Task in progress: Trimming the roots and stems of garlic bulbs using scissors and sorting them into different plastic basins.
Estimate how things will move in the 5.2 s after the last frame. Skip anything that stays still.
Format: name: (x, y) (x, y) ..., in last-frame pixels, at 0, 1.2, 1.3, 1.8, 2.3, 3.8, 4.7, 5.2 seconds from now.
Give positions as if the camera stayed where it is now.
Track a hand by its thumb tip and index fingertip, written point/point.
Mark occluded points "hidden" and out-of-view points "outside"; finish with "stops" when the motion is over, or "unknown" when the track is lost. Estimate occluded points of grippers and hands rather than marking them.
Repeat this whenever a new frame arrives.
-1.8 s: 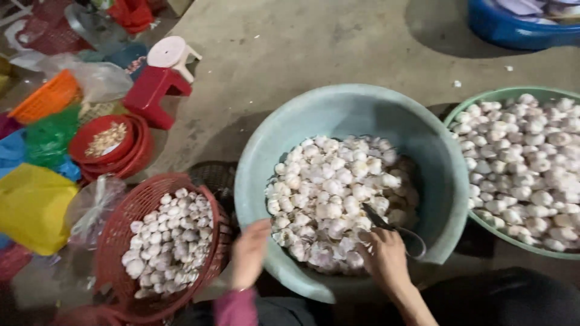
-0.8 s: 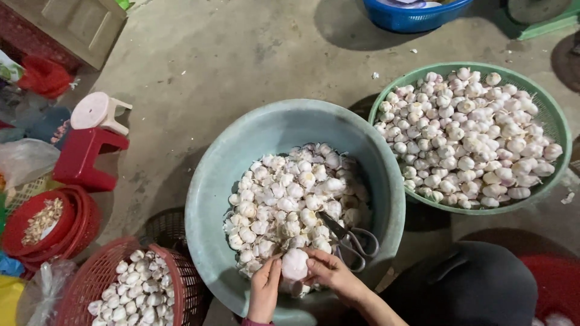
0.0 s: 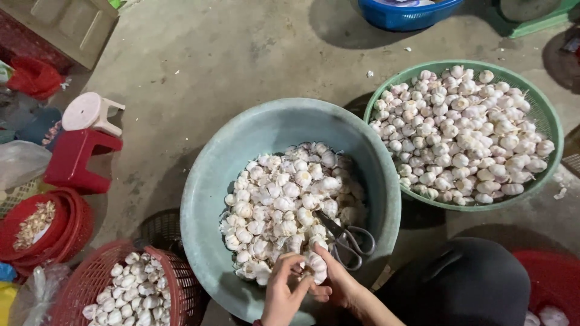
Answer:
white garlic bulb: hidden hidden hidden hidden (264, 243) (308, 263) (314, 261) hidden
left hand: (307, 274)/(304, 260) (291, 264)/(297, 273) (319, 282)/(302, 281) (242, 256)/(244, 254) (273, 253)/(260, 235) (311, 279)/(294, 242) (293, 265)/(295, 279) (282, 247)/(288, 249)
right hand: (314, 245)/(311, 285) (315, 242)/(307, 280) (318, 240)/(309, 269) (390, 242)/(382, 234) (543, 259)/(542, 252) (312, 244)/(314, 257) (313, 237)/(301, 265) (383, 245)/(382, 228)

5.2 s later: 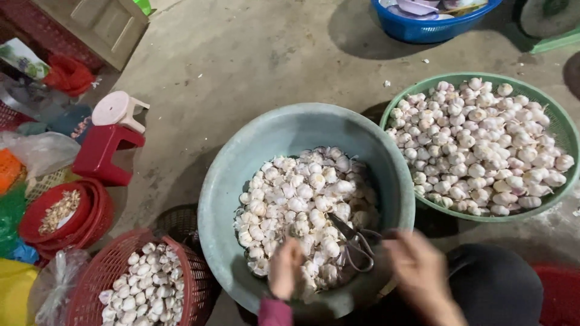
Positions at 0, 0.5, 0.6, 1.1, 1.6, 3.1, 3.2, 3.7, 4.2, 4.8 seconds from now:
white garlic bulb: hidden (288, 236) (294, 234) (311, 262) (310, 260) hidden hidden hidden hidden hidden
white garlic bulb: hidden hidden hidden hidden hidden (266, 232) (267, 233) (274, 228) (304, 241) (315, 252)
left hand: (295, 249)/(302, 252) (298, 245)/(285, 228) (305, 243)/(299, 227) (311, 266)/(307, 250) (296, 252)/(325, 254) (275, 236)/(263, 234) (276, 236)/(267, 232) (283, 236)/(272, 221) (311, 255)/(301, 223) (318, 261)/(312, 236)

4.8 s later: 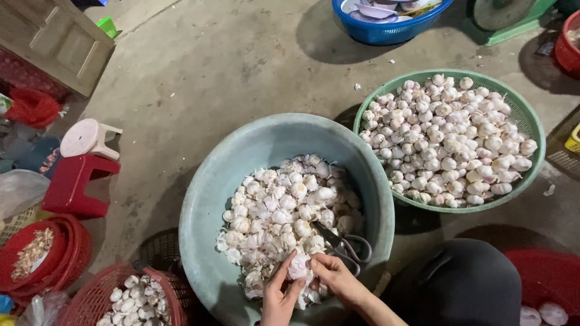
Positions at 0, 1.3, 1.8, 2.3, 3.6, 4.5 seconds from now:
left hand: (304, 276)/(295, 251) (285, 273)/(293, 252) (286, 269)/(292, 253) outside (280, 267)/(290, 275) (320, 286)/(307, 263)
right hand: (309, 262)/(308, 273) (306, 263)/(300, 260) (308, 274)/(311, 277) (320, 255)/(316, 249) (307, 270)/(299, 272) (315, 264)/(321, 275)

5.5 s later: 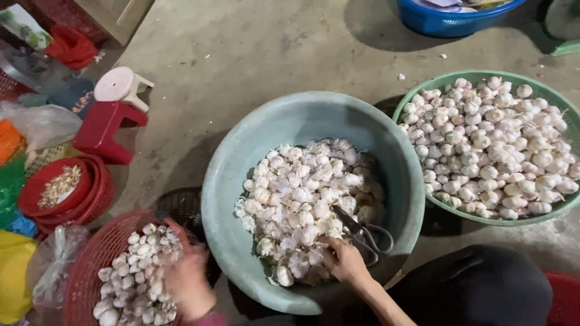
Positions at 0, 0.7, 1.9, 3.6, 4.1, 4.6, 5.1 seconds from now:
white garlic bulb: hidden (290, 251) (312, 252) hidden hidden hidden hidden
white garlic bulb: hidden hidden hidden (291, 239) (304, 259) (326, 252) (320, 261)
left hand: (167, 284)/(180, 249) (283, 234)/(295, 240) (316, 265)/(310, 233) (303, 241)/(308, 235) (291, 246)/(297, 252) (292, 248)/(288, 231) (316, 258)/(310, 269)
right hand: (323, 251)/(319, 240) (308, 265)/(308, 241) (323, 248)/(321, 258) (536, 280)/(535, 264) (312, 262)/(308, 244) (332, 240)/(320, 260) (327, 244)/(323, 274)

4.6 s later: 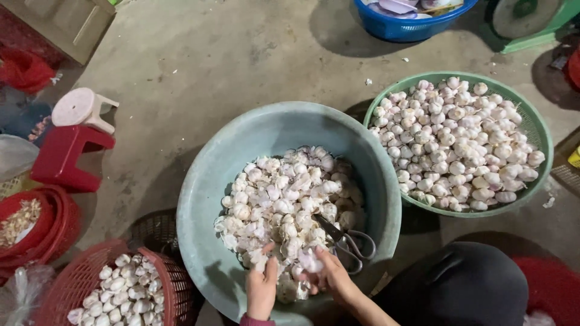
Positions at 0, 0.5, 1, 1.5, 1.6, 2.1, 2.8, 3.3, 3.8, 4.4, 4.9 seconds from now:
white garlic bulb: (310, 261) (305, 270) (305, 268) (293, 266) (293, 263) (296, 270) (296, 271) (290, 267) (289, 268) (299, 264) (405, 257)
left hand: (276, 260)/(270, 243) (301, 267)/(296, 279) (300, 274)/(299, 247) (278, 253)/(299, 254) (280, 253)/(299, 258) (287, 254)/(301, 256) (287, 275)/(290, 255) (279, 254)/(296, 257) (276, 253)/(296, 257) (291, 257)/(300, 255) (283, 271)/(285, 266)
right hand: (315, 247)/(305, 269) (311, 252)/(309, 283) (310, 247)/(313, 280) (295, 270)/(296, 250) (295, 271)/(297, 250) (309, 267)/(300, 257) (308, 271)/(306, 269) (301, 273)/(300, 273) (305, 269)/(301, 267) (310, 266)/(310, 267) (405, 241)/(384, 237)

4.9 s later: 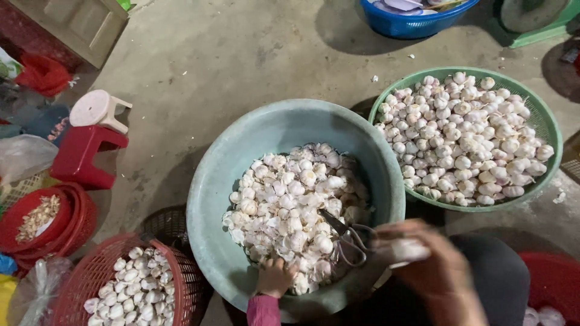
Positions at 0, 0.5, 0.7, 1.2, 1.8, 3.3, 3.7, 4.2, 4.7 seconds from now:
white garlic bulb: hidden (284, 269) (274, 264) (299, 264) (309, 260) (307, 268) (295, 263) (298, 266) (309, 269)
left hand: (289, 267)/(291, 262) (289, 274)/(287, 263) (263, 248)/(280, 250) (273, 253)/(276, 250) (291, 258)/(296, 270) (291, 258)/(309, 257) (284, 261)/(288, 252) (290, 253)/(306, 252) (298, 258)/(309, 254)
right hand: (408, 234)/(386, 231) (538, 259)/(536, 253) (356, 267)/(355, 258) (301, 277)/(297, 252) (317, 250)/(304, 256) (314, 271)/(316, 273) (308, 267)/(308, 264) (312, 268)/(312, 268) (315, 268)/(318, 269)

